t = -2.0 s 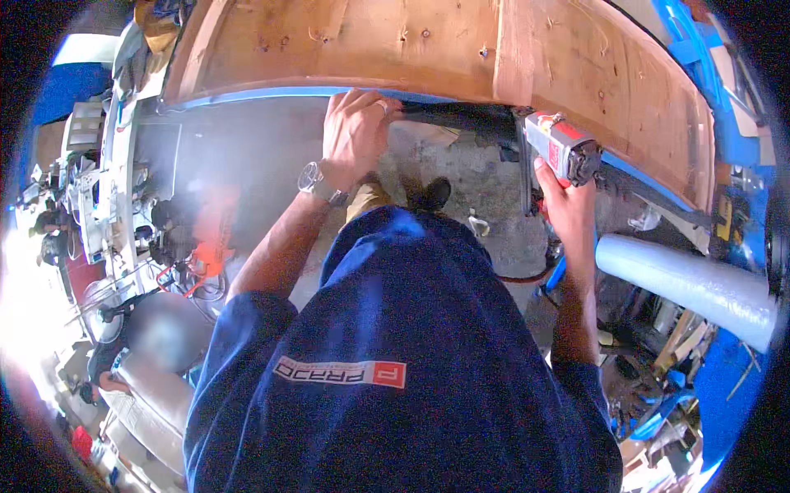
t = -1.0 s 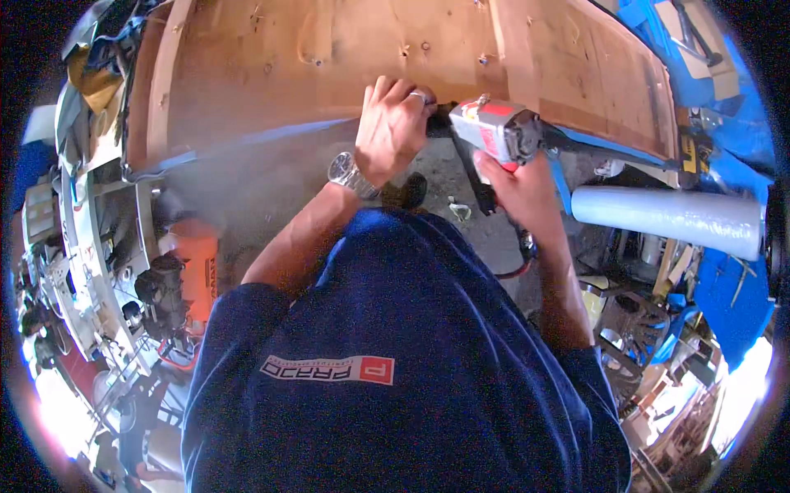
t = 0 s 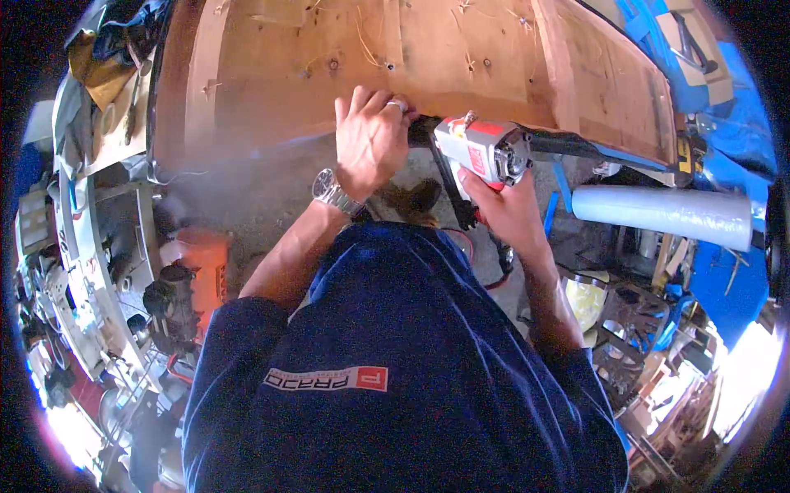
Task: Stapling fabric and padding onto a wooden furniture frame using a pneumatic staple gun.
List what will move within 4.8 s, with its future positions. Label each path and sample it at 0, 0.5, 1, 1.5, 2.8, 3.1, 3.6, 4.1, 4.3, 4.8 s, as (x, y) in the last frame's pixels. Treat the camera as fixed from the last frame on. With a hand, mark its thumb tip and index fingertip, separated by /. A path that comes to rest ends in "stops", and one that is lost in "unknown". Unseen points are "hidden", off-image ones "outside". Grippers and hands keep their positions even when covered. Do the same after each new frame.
red and grey pneumatic staple gun: (479, 153) (479, 150) (463, 155) (372, 151) (283, 179) (294, 218) (229, 226) (197, 211) (187, 210) (233, 235)
left hand: (404, 119)/(402, 113) (329, 146)/(330, 137) (299, 121)/(295, 115) (305, 130)/(305, 121) (226, 136)/(229, 133) (185, 143)/(187, 139) (183, 142)/(186, 137) (184, 144)/(193, 139) (180, 143)/(192, 138) (196, 148)/(206, 137)
right hand: (467, 180)/(469, 165) (465, 171)/(465, 156) (449, 179)/(452, 159) (360, 182)/(370, 163) (264, 206)/(280, 189) (273, 235)/(285, 226) (210, 244)/(228, 229) (179, 235)/(196, 217) (168, 227)/(186, 208) (209, 245)/(238, 226)

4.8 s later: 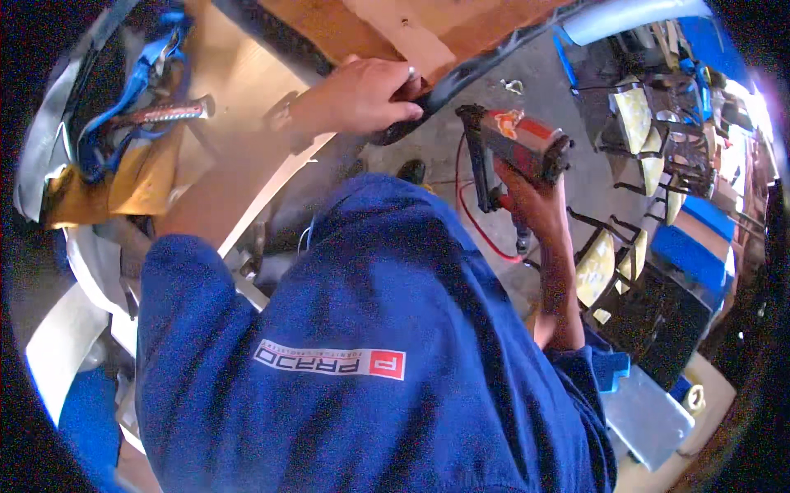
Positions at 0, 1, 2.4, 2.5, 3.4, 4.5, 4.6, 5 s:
red and grey pneumatic staple gun: (521, 148) (494, 140) (597, 146) (634, 139) (331, 218) (337, 235) (347, 206) (636, 255)
strip of metal staples: hidden hidden hidden hidden hidden hidden (267, 402) (377, 477)
left hand: (407, 105)/(405, 93) (401, 104)/(398, 100) (426, 86)/(425, 72) (539, 164)/(537, 149) (319, 369)/(318, 364) (249, 402)/(246, 403) (263, 404)/(256, 410) (376, 470)/outside
right hand: (502, 174)/(508, 143) (473, 158)/(481, 125) (586, 165)/(572, 168) (647, 175)/(619, 172) (363, 229)/(331, 223) (356, 257)/(351, 240) (359, 240)/(360, 224) (677, 244)/(591, 277)

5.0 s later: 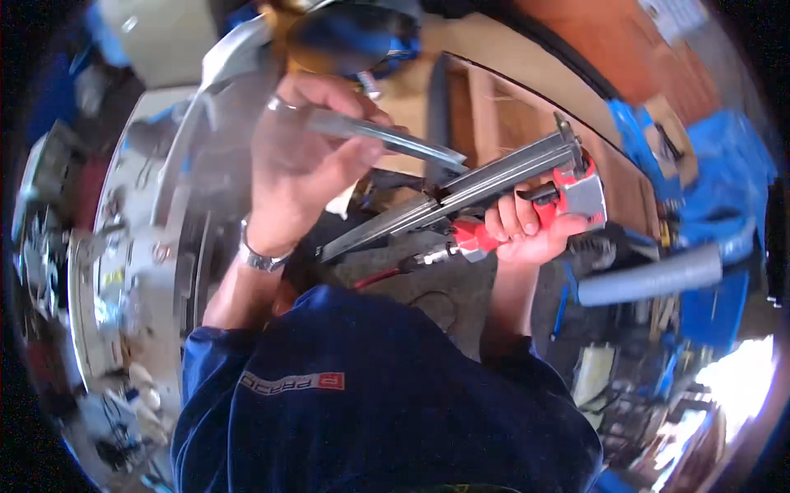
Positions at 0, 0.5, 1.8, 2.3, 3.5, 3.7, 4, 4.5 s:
red and grey pneumatic staple gun: (555, 197) (626, 289) (500, 222) (497, 230) (555, 293) (572, 291) (611, 265) (616, 252)
strip of metal staples: (388, 139) (618, 256) hidden hidden hidden hidden hidden hidden
left hand: (374, 152)/(349, 105) (602, 249)/(631, 229) (471, 153)/(468, 147) (464, 156)/(460, 151) (582, 233)/(582, 227) (581, 230)/(580, 225) (600, 230)/(600, 226) (585, 228)/(582, 223)
right hand: (587, 225)/(530, 182) (627, 313)/(630, 267) (484, 229)/(494, 223) (481, 235)/(489, 233) (548, 291)/(548, 289) (565, 289)/(563, 288) (606, 262)/(606, 259) (612, 250)/(613, 246)

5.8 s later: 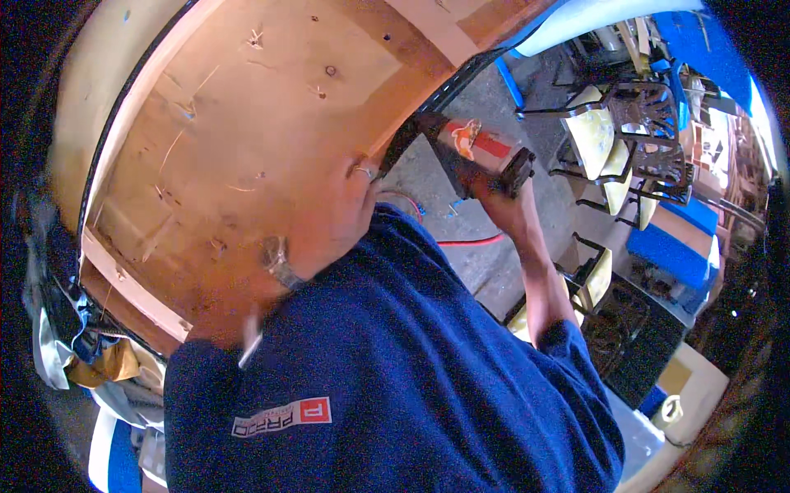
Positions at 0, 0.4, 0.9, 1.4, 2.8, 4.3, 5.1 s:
red and grey pneumatic staple gun: (481, 155) (470, 171) (441, 204) (415, 231) (385, 273) (355, 314) (333, 345)
left hand: (377, 185)/(372, 168) (364, 176)/(360, 159) (342, 203)/(342, 174) (325, 246)/(319, 224) (294, 264)/(294, 250) (259, 317)/(256, 313) (248, 335)/(243, 329)
right hand: (466, 173)/(469, 141) (450, 190)/(453, 157) (424, 226)/(426, 191) (401, 252)/(400, 224) (369, 297)/(370, 268) (341, 334)/(345, 302) (320, 362)/(318, 338)

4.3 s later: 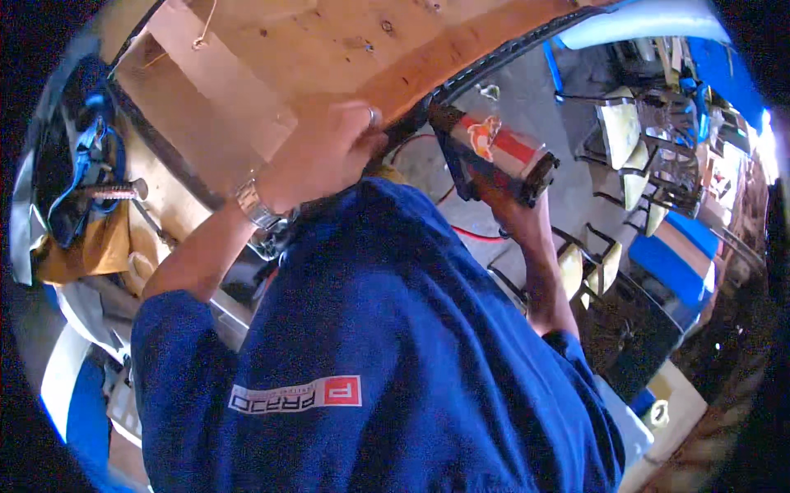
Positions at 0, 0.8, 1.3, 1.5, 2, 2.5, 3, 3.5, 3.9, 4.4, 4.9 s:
red and grey pneumatic staple gun: (497, 154) (469, 184) (437, 205) (431, 217) (464, 245) (516, 197) (549, 165) (534, 130) (519, 121) (594, 84) (637, 60)
left hand: (374, 143)/(369, 139) (355, 158)/(351, 148) (335, 134)/(335, 116) (329, 119)/(327, 88) (436, 64)/(445, 33) outside outside outside outside (620, 15)/(618, 14) (623, 19)/(621, 16)
right hand: (474, 177)/(485, 144) (439, 212)/(446, 179) (418, 241)/(421, 204) (421, 245)/(423, 207) (455, 246)/(458, 242) (462, 203)/(457, 192) (550, 159)/(545, 155) (529, 126)/(521, 119) (515, 123)/(524, 120) (593, 82)/(589, 81) (639, 64)/(639, 68)

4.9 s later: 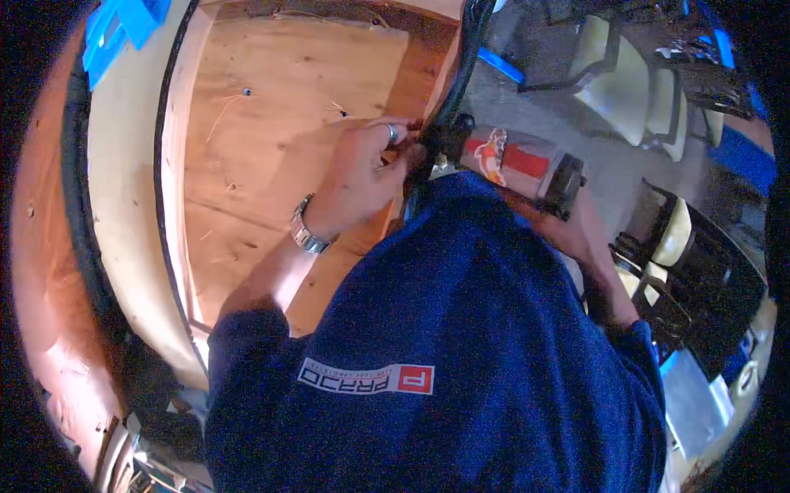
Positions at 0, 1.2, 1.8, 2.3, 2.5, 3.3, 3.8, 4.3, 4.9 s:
red and grey pneumatic staple gun: (518, 168) (517, 191) (471, 258) (485, 269) (513, 258) (489, 281) (430, 338) (433, 344) (413, 363)
left hand: (415, 156)/(407, 152) (406, 262)/(392, 254) (373, 250)/(374, 227) (387, 255)/(384, 235) (390, 293)/(381, 282) (352, 328)/(345, 329) (356, 301)/(354, 294) (360, 350)/(355, 339) (354, 335)/(352, 325)
right hand: (512, 207)/(536, 172) (519, 210)/(513, 193) (476, 286)/(475, 262) (471, 294)/(475, 265) (495, 279)/(498, 247) (485, 301)/(485, 281) (421, 355)/(420, 335) (421, 355)/(418, 334) (408, 366)/(400, 356)

